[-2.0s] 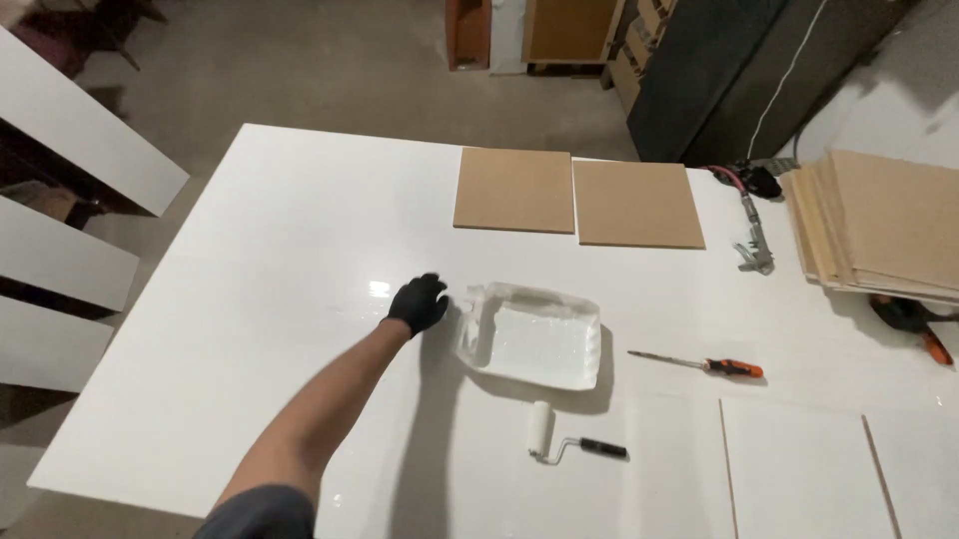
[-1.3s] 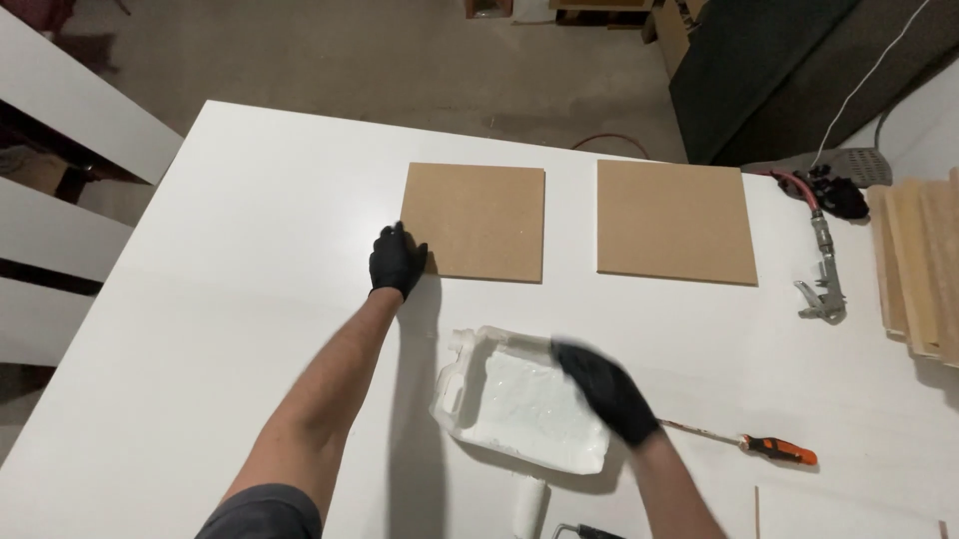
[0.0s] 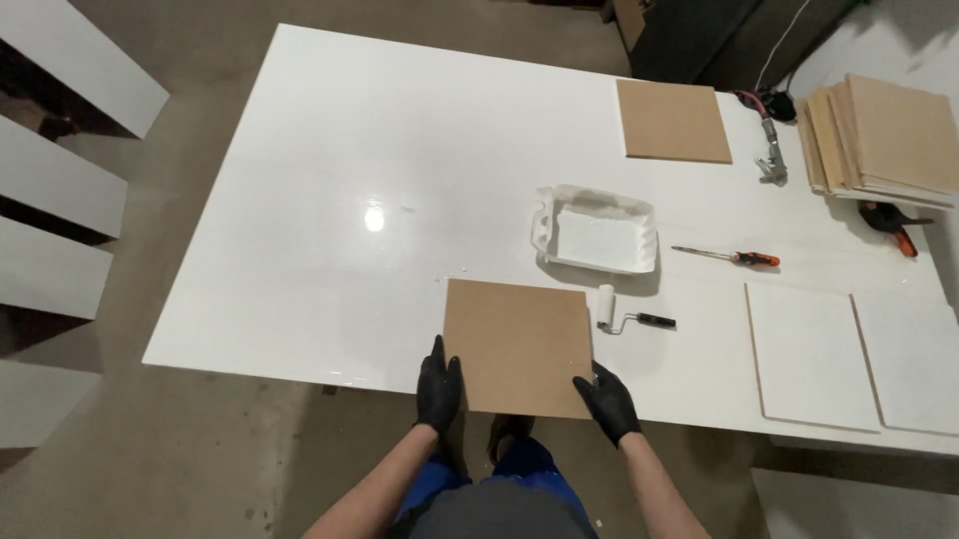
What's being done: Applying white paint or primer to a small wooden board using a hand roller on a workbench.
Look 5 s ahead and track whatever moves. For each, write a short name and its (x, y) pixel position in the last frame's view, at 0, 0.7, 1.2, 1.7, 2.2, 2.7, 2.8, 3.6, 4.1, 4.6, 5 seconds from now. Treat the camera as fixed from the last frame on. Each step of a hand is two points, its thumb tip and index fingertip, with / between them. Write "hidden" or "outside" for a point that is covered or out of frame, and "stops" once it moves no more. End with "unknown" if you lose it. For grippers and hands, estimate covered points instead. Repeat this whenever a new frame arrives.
small white paint roller with black handle: (623, 316) (623, 316) (614, 314) (609, 252) (599, 228) (571, 231) (574, 219) (613, 226) (583, 250) (594, 218) (591, 224)
left hand: (452, 358)/(435, 337) (442, 344)/(429, 328) (379, 297)/(376, 294) (385, 298)/(372, 293) (384, 297)/(372, 292) (385, 297)/(374, 293) (386, 296)/(374, 292) (385, 298)/(373, 293) (385, 299)/(373, 294) (476, 236)/(474, 227) (529, 233)/(523, 236)
right hand: (564, 378)/(580, 365) (589, 363)/(596, 355) (644, 314)/(641, 317) (614, 263)/(614, 254) (601, 239)/(603, 237) (570, 240)/(573, 240) (572, 228)/(576, 227) (613, 236)/(616, 232) (589, 256)/(590, 251) (596, 230)/(597, 225) (592, 236)/(593, 230)

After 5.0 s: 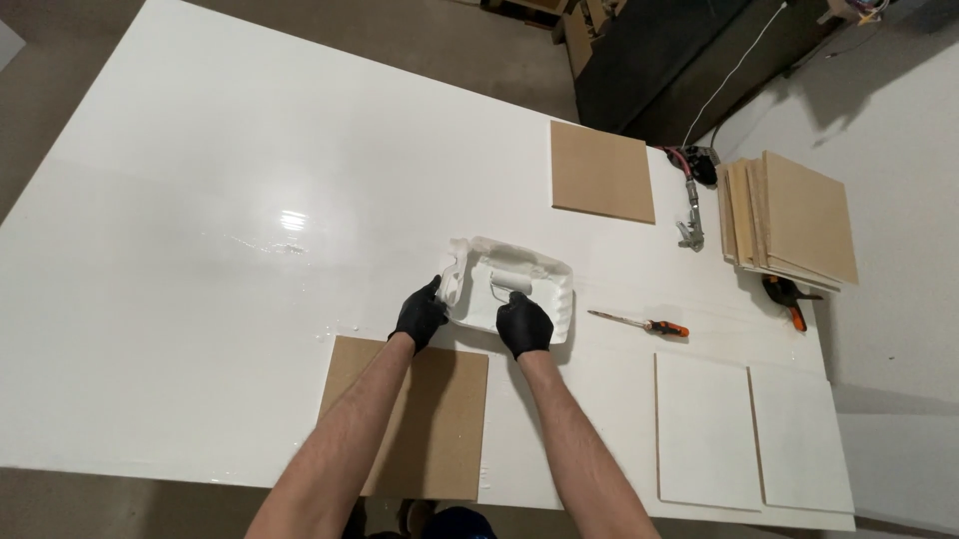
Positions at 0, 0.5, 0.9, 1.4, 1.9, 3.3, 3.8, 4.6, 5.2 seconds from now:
small white paint roller with black handle: (511, 289) (505, 278) (488, 281) (487, 305) (533, 308) (512, 282) (516, 272) (468, 413) (409, 395)
left hand: (445, 289)/(439, 288) (453, 320)/(444, 285) (453, 313)/(442, 284) (447, 304)/(435, 285) (446, 308)/(436, 281) (445, 311)/(440, 279) (442, 309)/(441, 277) (260, 353)/(259, 330) (234, 374)/(225, 356)
right hand: (510, 304)/(513, 294) (505, 295)/(510, 284) (485, 301)/(488, 290) (485, 321)/(485, 321) (536, 321)/(534, 318) (511, 301)/(513, 289) (512, 293)/(515, 283) (493, 414)/(487, 407) (435, 400)/(430, 391)

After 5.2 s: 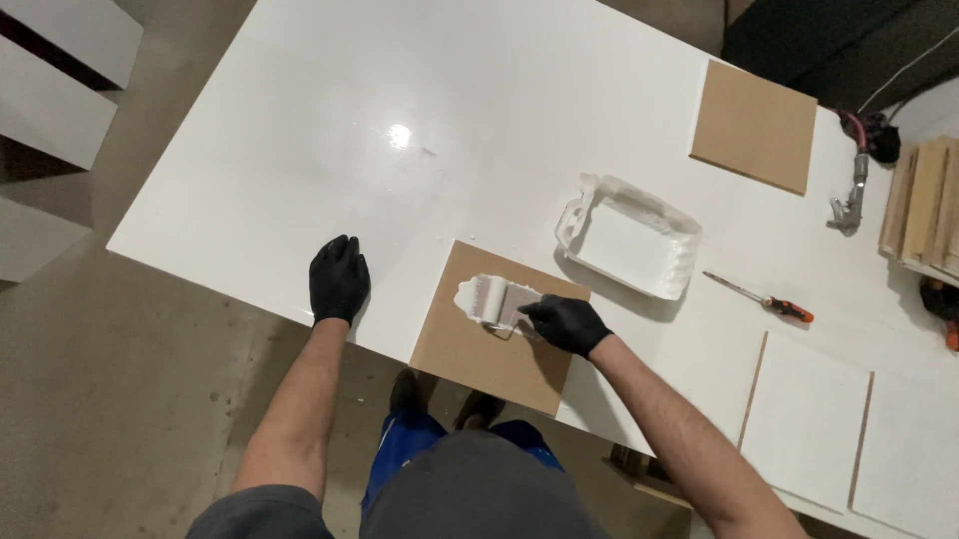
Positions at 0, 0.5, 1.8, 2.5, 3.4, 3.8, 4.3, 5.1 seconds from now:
small white paint roller with black handle: (506, 311) (470, 304) (535, 300) (525, 304) (467, 304) (481, 295) (445, 334) (433, 359)
right hand: (531, 321)/(527, 313) (496, 313)/(495, 311) (554, 311)/(548, 300) (540, 326)/(537, 310) (454, 328)/(464, 320) (467, 320)/(475, 315) (433, 353)/(445, 342) (418, 387)/(428, 367)

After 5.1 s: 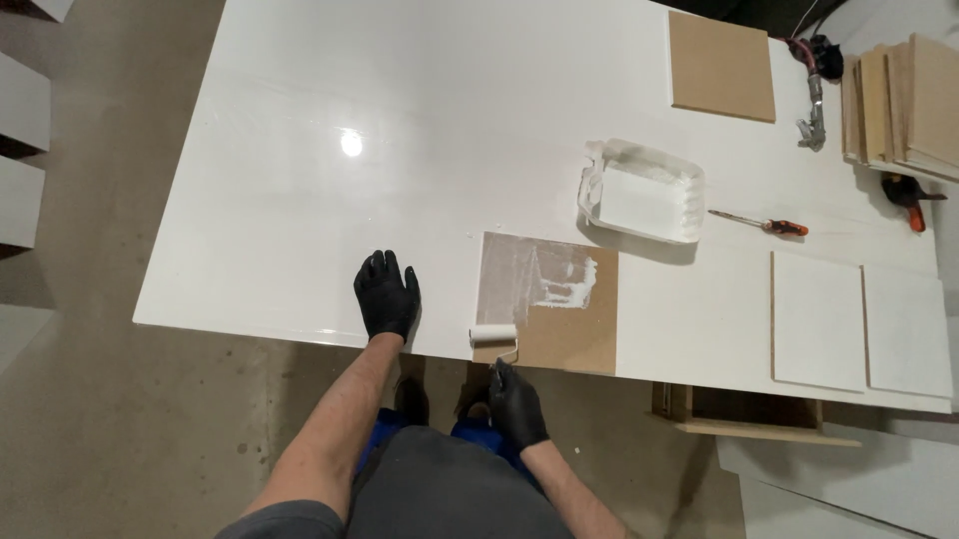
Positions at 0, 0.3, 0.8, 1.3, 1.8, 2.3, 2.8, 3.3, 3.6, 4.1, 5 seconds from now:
small white paint roller with black handle: (498, 347) (497, 253) (502, 366) (528, 352) (525, 351) (591, 354) (607, 352) (592, 328) (537, 307) (574, 300) (539, 254)
right hand: (492, 377)/(495, 356) (485, 275)/(488, 270) (499, 406)/(502, 383) (537, 368)/(535, 357) (550, 361)/(544, 350) (619, 366)/(605, 353) (631, 368)/(620, 356) (621, 339)/(606, 330) (572, 328)/(557, 316) (603, 320)/(589, 308) (569, 262)/(555, 252)

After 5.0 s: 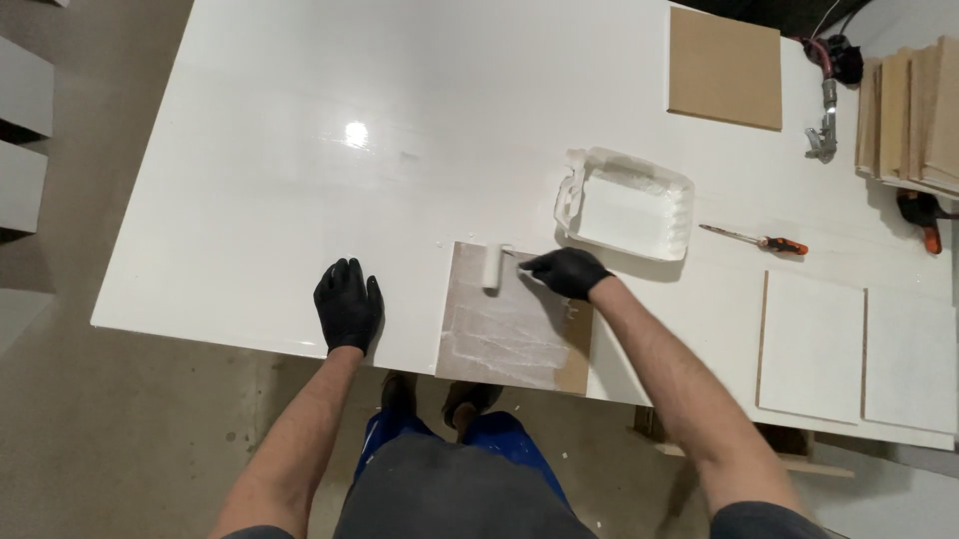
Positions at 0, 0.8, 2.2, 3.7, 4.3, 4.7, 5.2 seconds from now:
small white paint roller with black handle: (506, 266) (568, 275) (581, 305) (575, 334) (571, 363) (569, 380) (579, 391)
right hand: (536, 276)/(524, 265) (595, 288)/(581, 275) (575, 332)/(579, 319) (571, 366)/(577, 350) (573, 379)/(575, 376) (560, 412)/(572, 393) (571, 418)/(579, 400)

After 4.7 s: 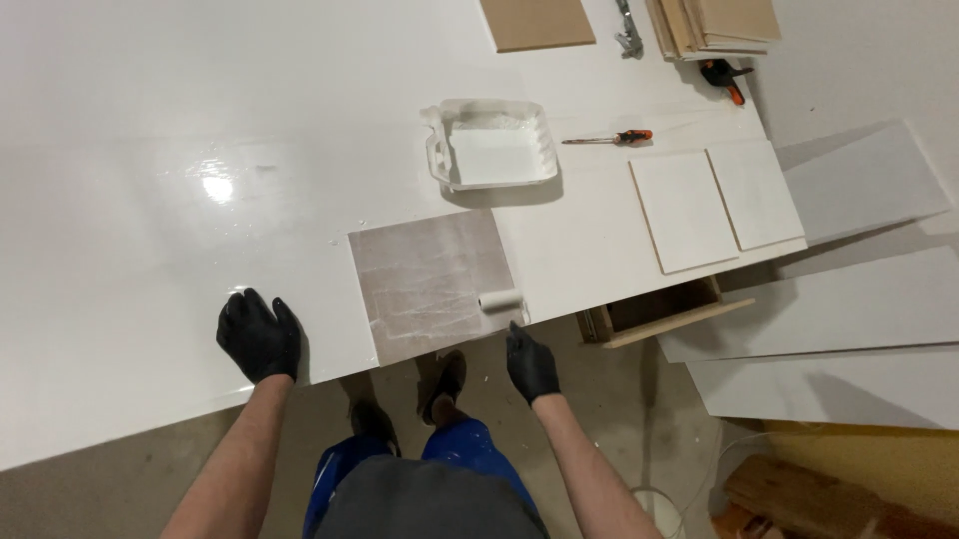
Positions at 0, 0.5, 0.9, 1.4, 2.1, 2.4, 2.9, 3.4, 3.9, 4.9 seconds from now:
small white paint roller with black handle: (506, 313) (519, 317) (492, 220) (523, 283) (500, 145) (512, 162) (473, 266) (474, 291) (421, 275) (504, 306)
right hand: (510, 342)/(513, 323) (520, 343)/(522, 326) (496, 243)/(496, 231) (530, 310)/(528, 292) (506, 154)/(509, 163) (526, 181)/(522, 172) (500, 271)/(493, 265) (502, 302)/(489, 294) (447, 295)/(433, 282) (532, 309)/(521, 303)

